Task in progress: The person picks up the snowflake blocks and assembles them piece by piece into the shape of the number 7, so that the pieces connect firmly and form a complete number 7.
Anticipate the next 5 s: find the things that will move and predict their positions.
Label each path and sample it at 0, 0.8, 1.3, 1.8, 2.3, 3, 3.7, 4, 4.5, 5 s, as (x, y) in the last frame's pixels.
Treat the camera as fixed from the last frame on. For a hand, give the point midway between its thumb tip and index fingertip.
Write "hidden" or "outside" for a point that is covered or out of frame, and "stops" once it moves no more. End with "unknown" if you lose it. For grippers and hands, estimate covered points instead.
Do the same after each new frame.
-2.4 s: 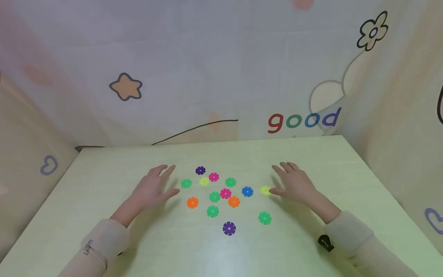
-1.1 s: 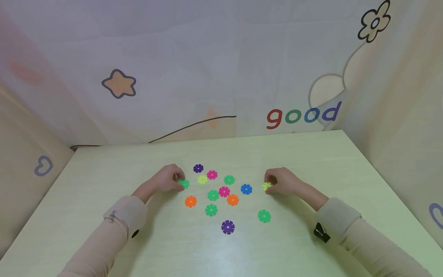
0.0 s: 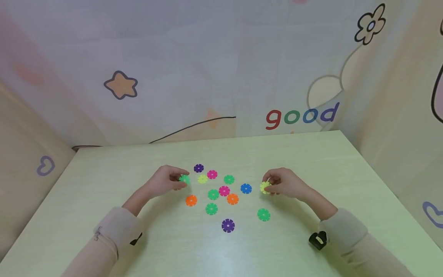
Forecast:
green snowflake block: (185, 180) (194, 182) (200, 182) (210, 185) (217, 187) stops
yellow snowflake block: (265, 188) (253, 184) (245, 185) (238, 185) (233, 187) (231, 188) stops
left hand: (193, 178) (201, 180) (206, 179) (216, 184) (222, 185) (225, 185) (226, 188) stops
right hand: (263, 184) (252, 181) (244, 182) (238, 183) (234, 185) (232, 187) (232, 189) (231, 190) (241, 190) (253, 197)

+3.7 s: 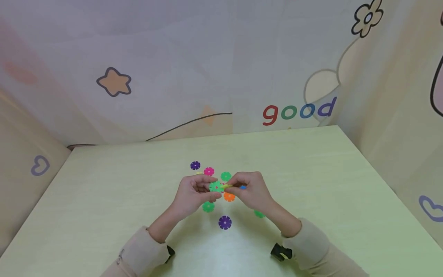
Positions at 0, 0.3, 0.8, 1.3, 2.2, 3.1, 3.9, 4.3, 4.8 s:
green snowflake block: (260, 212) (260, 212) (260, 212) (260, 212) (261, 212) (255, 200) (249, 185) (243, 181) (238, 182)
right hand: (227, 186) (227, 187) (237, 188) (250, 194) (260, 206) (253, 195) (247, 180) (242, 177) (238, 177)

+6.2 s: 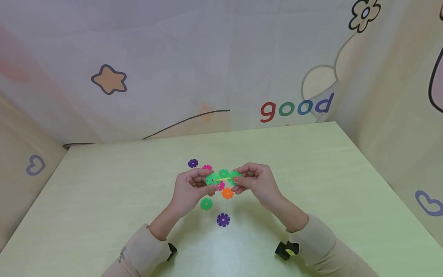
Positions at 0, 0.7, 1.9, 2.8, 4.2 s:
green snowflake block: (213, 179) (213, 180) (210, 186) (207, 190) (200, 190)
yellow snowflake block: (224, 179) (223, 180) (222, 185) (218, 188) (211, 187)
green snowflake block: (234, 178) (234, 178) (233, 183) (228, 186) (220, 185)
left hand: (219, 178) (220, 178) (223, 181) (223, 186) (217, 186)
right hand: (235, 174) (235, 174) (232, 179) (228, 181) (241, 179)

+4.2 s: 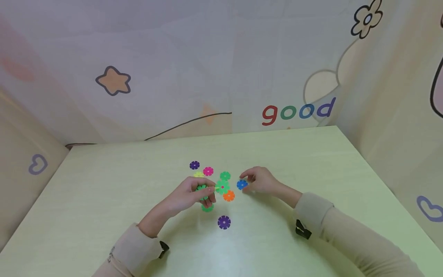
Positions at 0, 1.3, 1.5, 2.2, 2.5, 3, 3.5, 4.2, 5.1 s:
green snowflake block: (202, 192) (202, 190) (203, 191) (204, 196) (204, 197) (205, 193) (205, 193) (206, 193) (192, 192)
yellow snowflake block: (213, 189) (215, 187) (216, 188) (216, 191) (217, 191) (215, 193) (214, 193) (215, 193) (202, 191)
green snowflake block: (222, 187) (223, 186) (223, 187) (224, 190) (224, 190) (224, 192) (225, 194) (226, 194) (212, 191)
blue snowflake block: (242, 185) (244, 183) (244, 182) (238, 188) (238, 188) (237, 190) (236, 193) (235, 192) (222, 189)
left hand: (219, 188) (220, 188) (219, 187) (219, 189) (220, 189) (228, 189) (228, 191) (228, 191) (216, 188)
right hand: (242, 182) (244, 180) (244, 180) (240, 186) (240, 187) (238, 190) (238, 192) (236, 193) (233, 180)

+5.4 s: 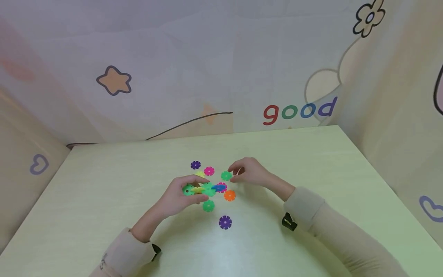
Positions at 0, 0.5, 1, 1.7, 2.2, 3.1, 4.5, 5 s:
green snowflake block: (188, 191) (187, 189) (187, 189) (187, 189) (190, 189) (194, 190) (199, 212) (203, 222)
yellow snowflake block: (198, 190) (197, 188) (197, 188) (198, 188) (200, 188) (203, 189) hidden (207, 212)
green snowflake block: (226, 175) (225, 175) (228, 177) (235, 177) (238, 180) (234, 185) (228, 182) (221, 183)

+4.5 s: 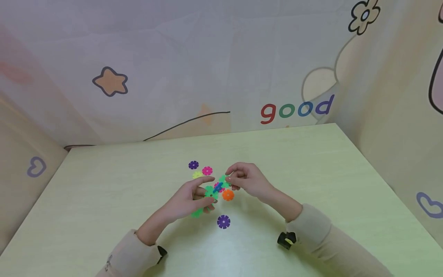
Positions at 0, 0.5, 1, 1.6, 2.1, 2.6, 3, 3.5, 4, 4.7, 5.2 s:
green snowflake block: (197, 212) (201, 222) (193, 220) (189, 220) (190, 222) (193, 223) (194, 225) (200, 225) stops
yellow snowflake block: hidden (205, 211) (195, 208) (192, 208) (193, 210) (196, 211) (197, 213) (203, 212) stops
green snowflake block: (211, 194) (210, 197) (200, 198) (194, 199) (195, 200) (199, 201) (200, 201) (205, 201) stops
blue snowflake block: (218, 188) (213, 190) (203, 187) (196, 188) (197, 189) (200, 190) (202, 191) (207, 191) stops
green snowflake block: (225, 182) (218, 182) (206, 179) (198, 179) (199, 180) (201, 181) (203, 181) (208, 182) stops
orange snowflake block: (228, 195) (228, 195) (228, 195) (227, 195) (228, 196) (229, 195) (227, 189) (226, 184) (223, 182) stops
left hand: (218, 186) (217, 185) (208, 181) (202, 180) (203, 182) (206, 183) (208, 183) (213, 184) stops
right hand: (228, 174) (226, 173) (230, 181) (229, 191) (229, 192) (230, 191) (228, 189) (227, 183) (224, 184) (223, 186) (221, 186)

